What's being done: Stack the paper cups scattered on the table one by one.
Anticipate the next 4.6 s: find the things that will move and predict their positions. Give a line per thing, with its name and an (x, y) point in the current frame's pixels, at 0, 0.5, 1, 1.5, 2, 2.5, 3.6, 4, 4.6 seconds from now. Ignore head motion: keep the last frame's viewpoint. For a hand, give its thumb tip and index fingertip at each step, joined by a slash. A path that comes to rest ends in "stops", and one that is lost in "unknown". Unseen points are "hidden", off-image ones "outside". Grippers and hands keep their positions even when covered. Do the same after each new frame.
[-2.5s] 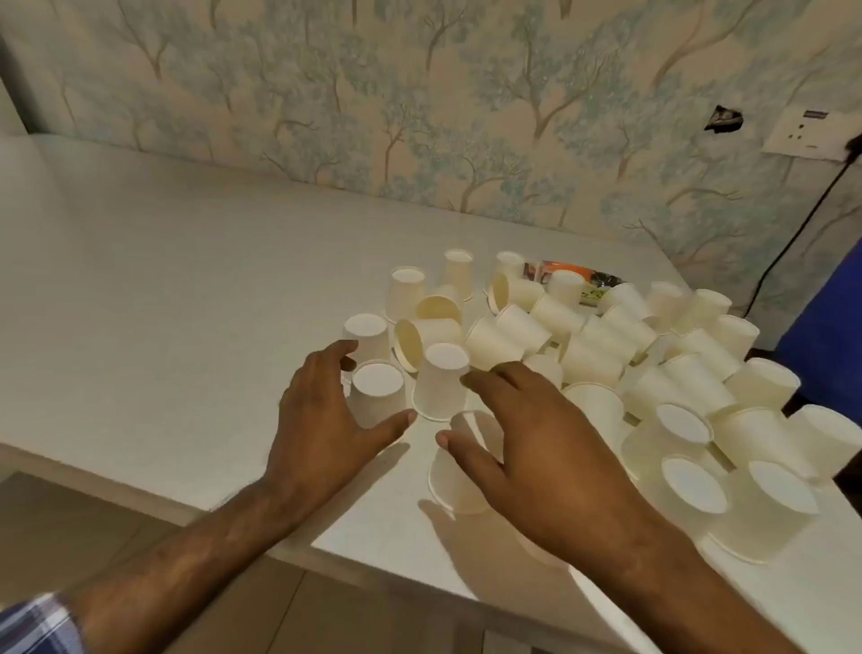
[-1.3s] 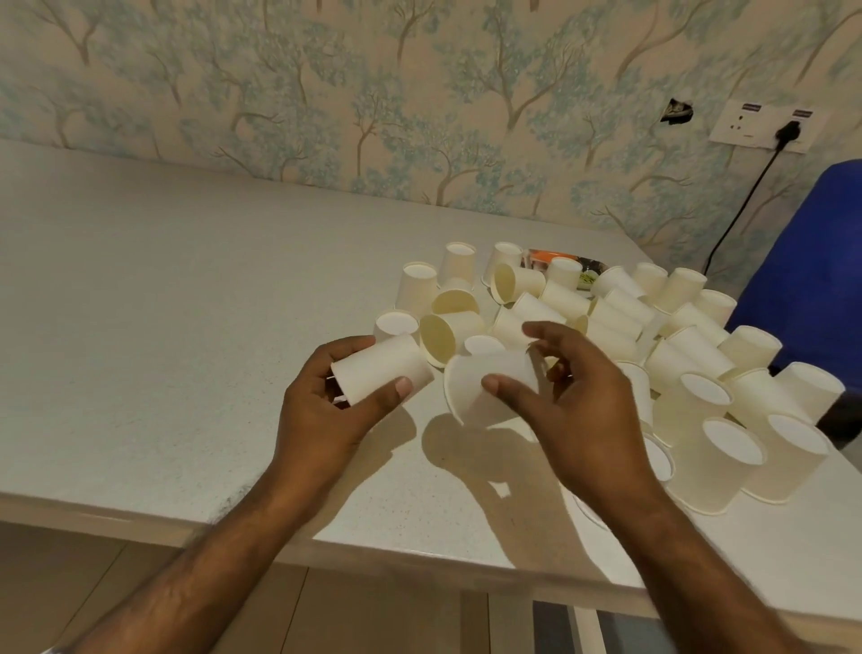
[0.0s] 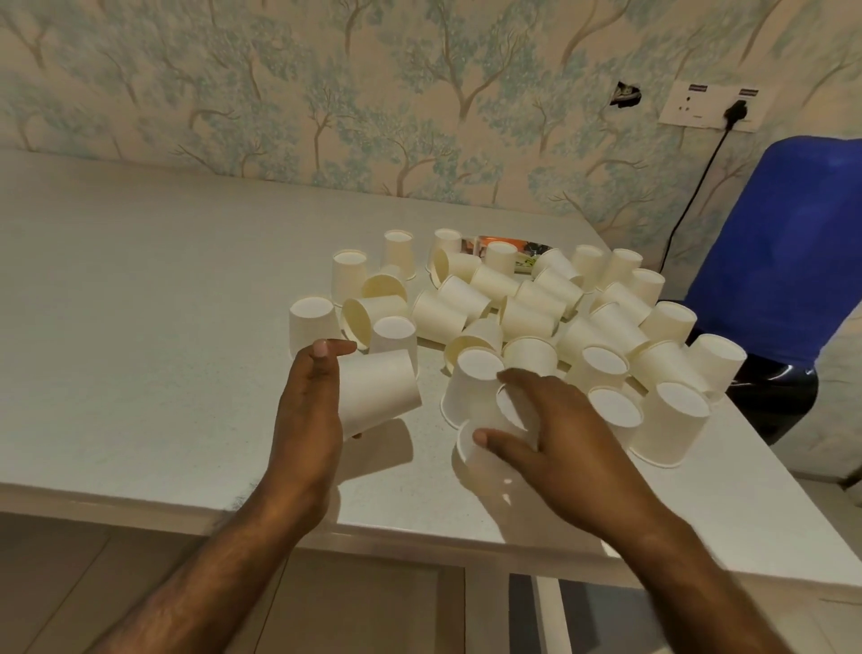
white paper cup: (498, 436) (476, 387) (394, 365) (378, 368) hidden hidden hidden hidden hidden
white paper cup: (471, 384) (475, 387) (478, 389) (468, 340) (444, 345) (499, 329) hidden hidden hidden
white paper cup: (312, 324) (312, 324) (312, 324) (312, 324) (312, 324) (312, 324) (458, 323) (489, 324) (471, 334)
white paper cup: (393, 338) (393, 338) (393, 338) (393, 338) (393, 338) (393, 338) (391, 340) (390, 340) (410, 285)
left hand: (321, 348)/(347, 343) (412, 346)/(426, 335) (341, 328)/(347, 329) (324, 336)/(339, 340) (380, 328)/(403, 315) (344, 294)/(313, 265) (471, 300)/(457, 282) (404, 340)/(375, 317) (393, 265)/(380, 253)
right hand: (480, 421)/(499, 363) (468, 384)/(478, 327) (475, 376)/(485, 338) (480, 323)/(503, 312) (432, 356)/(463, 303) (482, 341)/(497, 298) (462, 356)/(472, 315) (497, 341)/(503, 320) (468, 353)/(479, 334)

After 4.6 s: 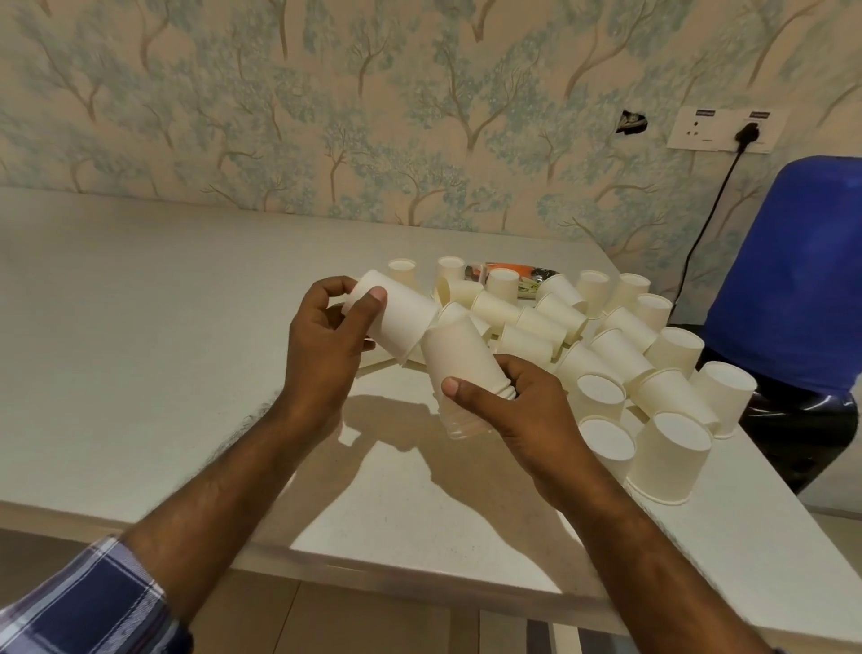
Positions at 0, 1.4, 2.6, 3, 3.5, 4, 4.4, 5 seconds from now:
white paper cup: (393, 314) (587, 183) (502, 246) (497, 246) (489, 243) stops
white paper cup: hidden (392, 345) (379, 282) (376, 285) (364, 282) (356, 276) hidden hidden
white paper cup: (502, 285) (502, 285) (502, 285) (502, 285) (504, 278) (387, 230) (352, 250) (420, 241)
left hand: (378, 295)/(365, 284) (397, 365)/(382, 317) (388, 299)/(365, 256) (382, 302)/(362, 263) (333, 260)/(338, 245) (318, 246)/(326, 234) (320, 238)/(345, 241) (341, 257)/(328, 248)
right hand: (446, 381)/(464, 362) (561, 200)/(571, 203) (480, 263)/(513, 250) (490, 236)/(519, 238) (493, 257)/(511, 248) (390, 212)/(400, 210) (346, 232)/(377, 210) (407, 252)/(453, 224)

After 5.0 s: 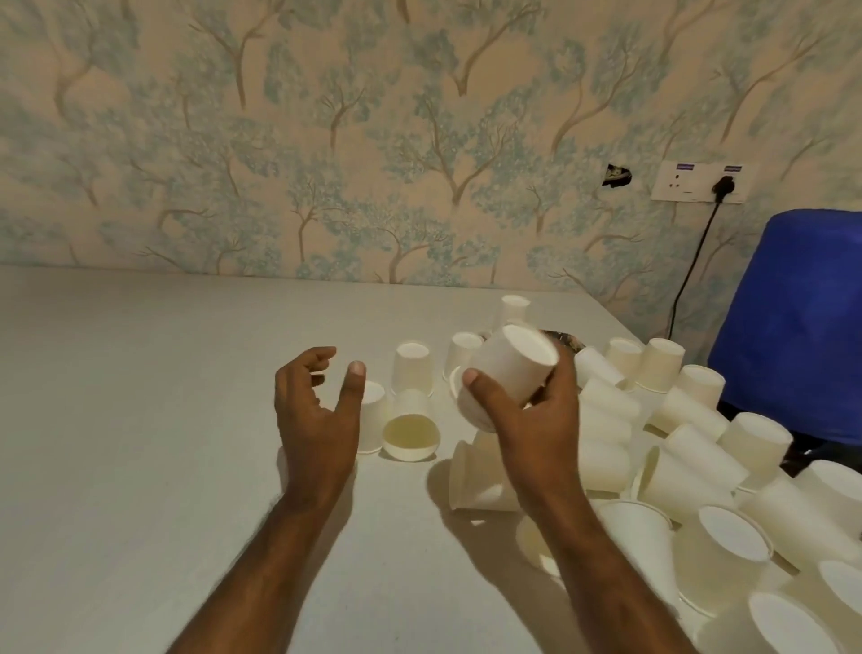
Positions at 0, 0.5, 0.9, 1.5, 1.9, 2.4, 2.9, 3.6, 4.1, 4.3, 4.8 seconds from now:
white paper cup: (505, 371) (496, 385) (456, 412) hidden hidden hidden hidden hidden hidden hidden hidden
white paper cup: (368, 415) (354, 406) (375, 378) (468, 393) (475, 392) (458, 402) hidden hidden hidden hidden hidden
white paper cup: (409, 425) (409, 425) (409, 425) (383, 418) (365, 413) (402, 378) (443, 389) (501, 369) (526, 353) (513, 358) (462, 392)
white paper cup: (482, 476) (482, 476) (482, 476) (482, 476) (482, 476) (482, 476) (482, 476) (483, 474) (453, 429) (443, 418) hidden
left hand: (361, 370)/(338, 355) (372, 405)/(342, 374) (351, 365)/(326, 350) (402, 388)/(374, 360) (394, 426)/(348, 399) (397, 397)/(393, 384) (465, 415)/(447, 381) (496, 509)/(477, 432) (480, 469)/(440, 414) (475, 452)/(427, 387) (470, 477)/(429, 370)
right hand: (472, 376)/(528, 333) (471, 393)/(514, 346) (429, 431)/(479, 357) (442, 422)/(484, 367) (452, 415)/(495, 362) (434, 430)/(478, 363) (435, 439)/(474, 358) (482, 399)/(528, 356) (504, 376)/(553, 341) (480, 387)/(514, 355) (439, 431)/(468, 380)

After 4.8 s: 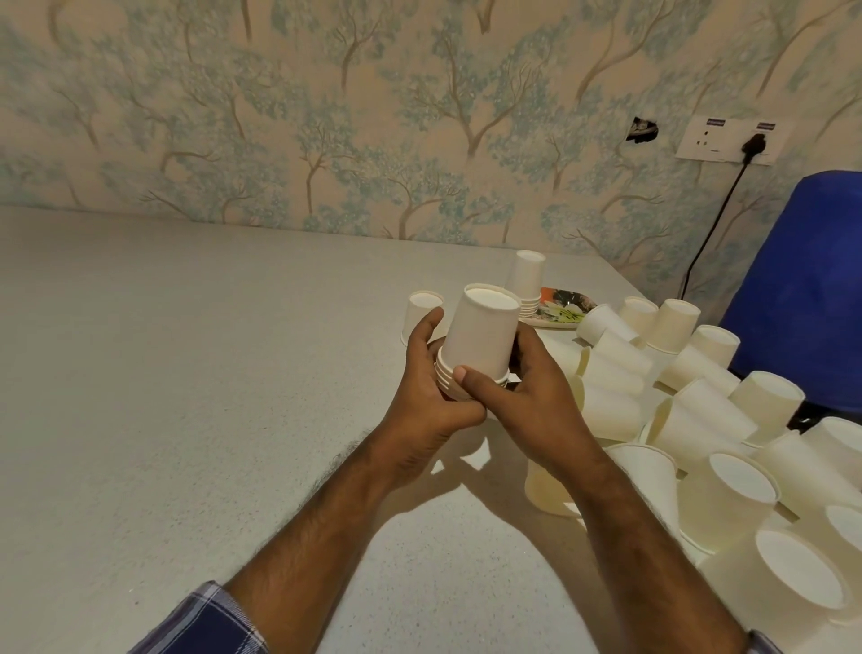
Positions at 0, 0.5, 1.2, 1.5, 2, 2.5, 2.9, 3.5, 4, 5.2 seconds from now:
white paper cup: (480, 334) (581, 258) (602, 218) (552, 217) (525, 264) stops
white paper cup: (423, 312) (423, 312) (438, 299) (439, 300) (438, 304) (435, 299) (415, 319) (408, 321) hidden hidden
white paper cup: (479, 299) (479, 299) (479, 299) (479, 299) (479, 299) (479, 299) (467, 304) (475, 247) (436, 326) (430, 352)
white paper cup: hidden (518, 394) (518, 394) (518, 394) (518, 394) (518, 394) (518, 394) (518, 394) (518, 394) (477, 344)
left hand: (485, 417)/(446, 313) (433, 324)/(409, 299) (452, 315)/(432, 283) (450, 329)/(419, 283) (451, 336)/(409, 285) (450, 327)/(416, 293) (431, 345)/(390, 312) (420, 350)/(385, 317) (418, 354)/(409, 318) (416, 319)/(419, 320)
right hand: (457, 369)/(488, 321) (546, 291)/(578, 257) (577, 232)/(611, 217) (531, 235)/(563, 212) (510, 285)/(537, 260) (484, 255)/(498, 238) (463, 284)/(462, 286) (469, 236)/(477, 215) (446, 310)/(443, 289) (467, 369)/(468, 305)

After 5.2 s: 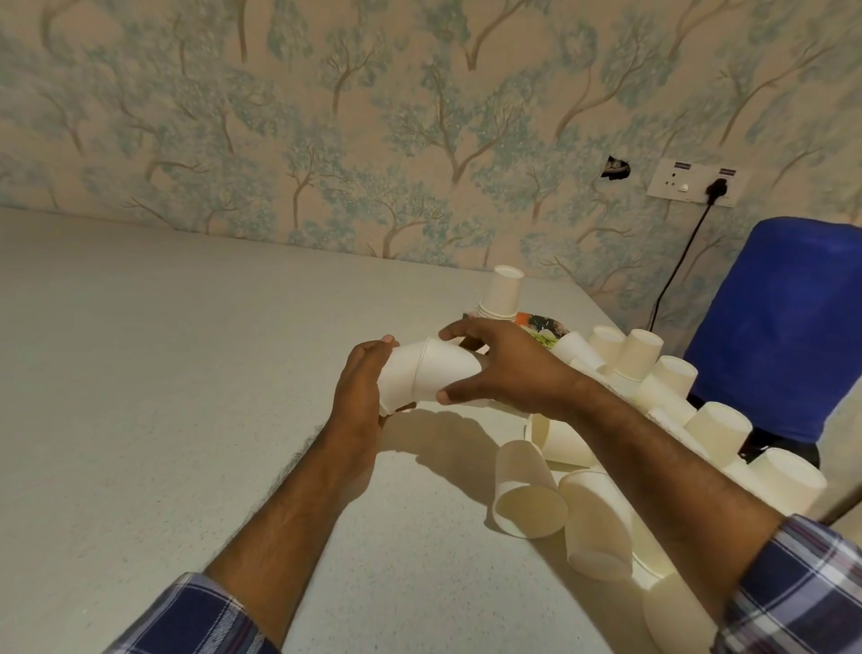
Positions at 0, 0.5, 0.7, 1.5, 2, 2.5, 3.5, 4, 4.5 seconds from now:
white paper cup: (448, 369) (427, 382) (416, 378) (423, 385) hidden hidden hidden hidden hidden
white paper cup: (527, 490) (527, 490) (527, 490) (514, 356) (468, 381) (527, 357) (653, 353) hidden hidden
white paper cup: (597, 523) (597, 523) (597, 523) (597, 523) (597, 523) (597, 523) (562, 404) (657, 396) (636, 349)
left hand: (391, 343)/(394, 343) (411, 348)/(412, 343) (393, 352)/(398, 354) (396, 359)/(403, 365) (421, 370)/(445, 375) (455, 368)/(478, 356) (567, 414)/(554, 382) (653, 373)/(667, 336) (556, 311)/(547, 291)
right hand: (437, 393)/(442, 332) (423, 366)/(439, 329) (471, 353)/(491, 340) (503, 332)/(525, 326) (462, 362)/(492, 360) (500, 386)/(567, 325) (681, 394)/(685, 345) (727, 476)/(669, 365) (657, 394)/(657, 341)

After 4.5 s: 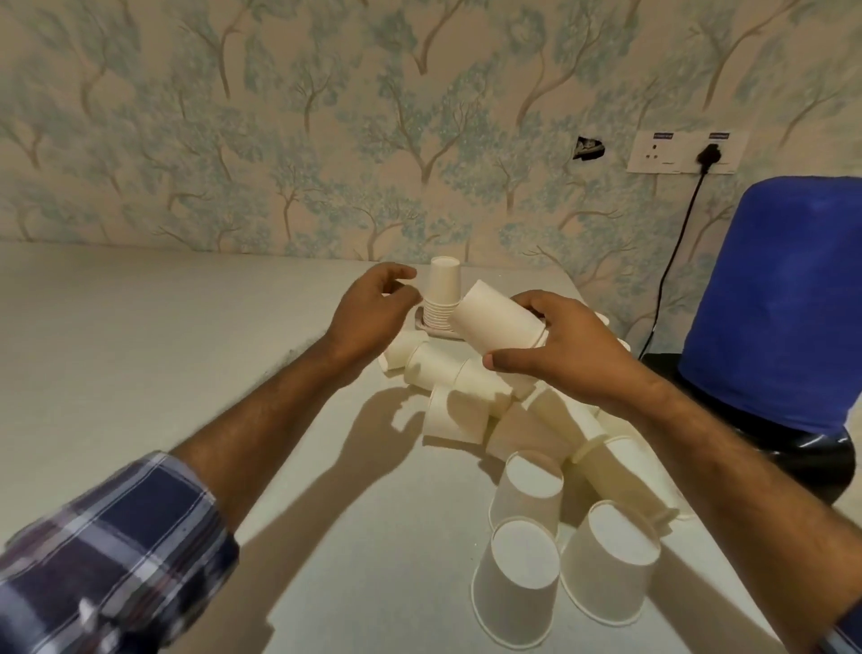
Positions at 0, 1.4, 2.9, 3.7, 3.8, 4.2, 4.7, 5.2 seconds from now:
white paper cup: (498, 321) (463, 290) hidden hidden hidden hidden hidden hidden
white paper cup: (401, 351) (405, 261) (486, 279) (468, 288) stops
white paper cup: (434, 367) (434, 367) (436, 361) (435, 358) (431, 358) (422, 356) (391, 353) (371, 319)
white paper cup: (514, 339) (514, 339) (514, 339) (514, 339) (514, 339) (514, 339) (511, 342) (469, 305)
left hand: (411, 289)/(414, 271) (405, 246)/(383, 228) (439, 386)/(440, 339) (434, 389)/(428, 344) (431, 386)/(425, 344) (409, 368)/(407, 340) (381, 361)/(373, 338) (358, 337)/(342, 318)
right hand: (483, 360)/(501, 311) (456, 316)/(479, 298) (468, 295)/(503, 275) (497, 294)/(510, 284) (515, 309)/(516, 296) (510, 320)/(514, 295) (514, 352)/(502, 324) (456, 326)/(468, 289)

